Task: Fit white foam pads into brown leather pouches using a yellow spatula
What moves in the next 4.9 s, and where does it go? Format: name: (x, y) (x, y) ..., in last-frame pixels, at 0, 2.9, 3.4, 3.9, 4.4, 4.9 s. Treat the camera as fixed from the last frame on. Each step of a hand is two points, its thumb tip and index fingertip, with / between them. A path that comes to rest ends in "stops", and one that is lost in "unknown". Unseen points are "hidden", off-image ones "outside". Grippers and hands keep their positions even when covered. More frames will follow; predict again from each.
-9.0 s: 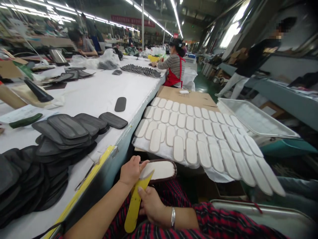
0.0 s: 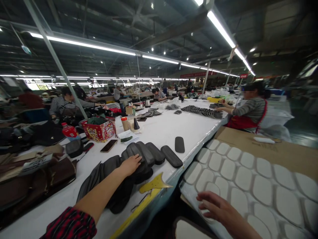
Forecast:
brown oval leather piece: hidden hidden (163, 236) outside outside outside
small stack of dark oval leather pieces: (156, 153) (156, 160) (161, 164) stops
right hand: (203, 199)/(197, 196) (159, 175)/(161, 157) (167, 193)/(166, 180) outside outside outside

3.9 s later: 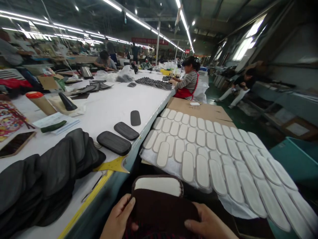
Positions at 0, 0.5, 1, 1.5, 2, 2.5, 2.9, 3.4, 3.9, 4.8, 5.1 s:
brown oval leather piece: (165, 212) (160, 186) (159, 186) (159, 186) (159, 187) (158, 185) stops
right hand: (184, 224)/(177, 214) (178, 180)/(175, 184) (175, 181)/(176, 188) (174, 181)/(177, 190) (175, 182)/(177, 189) (175, 180)/(178, 190) (176, 180)/(178, 187) (182, 183)/(186, 191) (182, 186)/(186, 193) (184, 188)/(186, 193) (185, 186)/(187, 193)

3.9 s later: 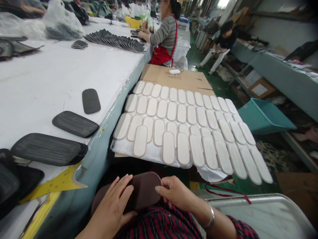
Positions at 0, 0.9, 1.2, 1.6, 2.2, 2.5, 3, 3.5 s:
brown oval leather piece: (132, 193) (131, 192) (129, 193) (130, 194) (126, 195) (126, 193) (124, 195) (122, 198)
left hand: (131, 205)/(133, 190) (137, 206)/(140, 188) (142, 201)/(148, 183) (144, 203)/(151, 184) (148, 208)/(158, 201) (150, 207)/(158, 199) (96, 209)/(92, 202) (95, 236)/(94, 194)
right hand: (157, 189)/(162, 196) (161, 187)/(163, 192) (161, 185)/(164, 192) (162, 188)/(164, 194) (161, 189)/(163, 193) (160, 186)/(164, 193) (145, 188)/(140, 174) (120, 224)/(120, 186)

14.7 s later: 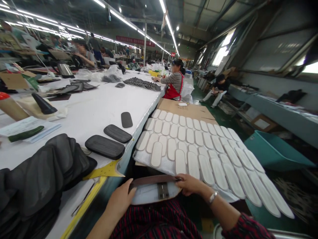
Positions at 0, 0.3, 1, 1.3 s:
left hand: (136, 185)/(135, 178) (142, 176)/(144, 177) (133, 189)/(127, 199) (129, 187)/(130, 194)
right hand: (178, 180)/(175, 175) (167, 173)/(165, 175) (180, 184)/(182, 191) (181, 184)/(180, 189)

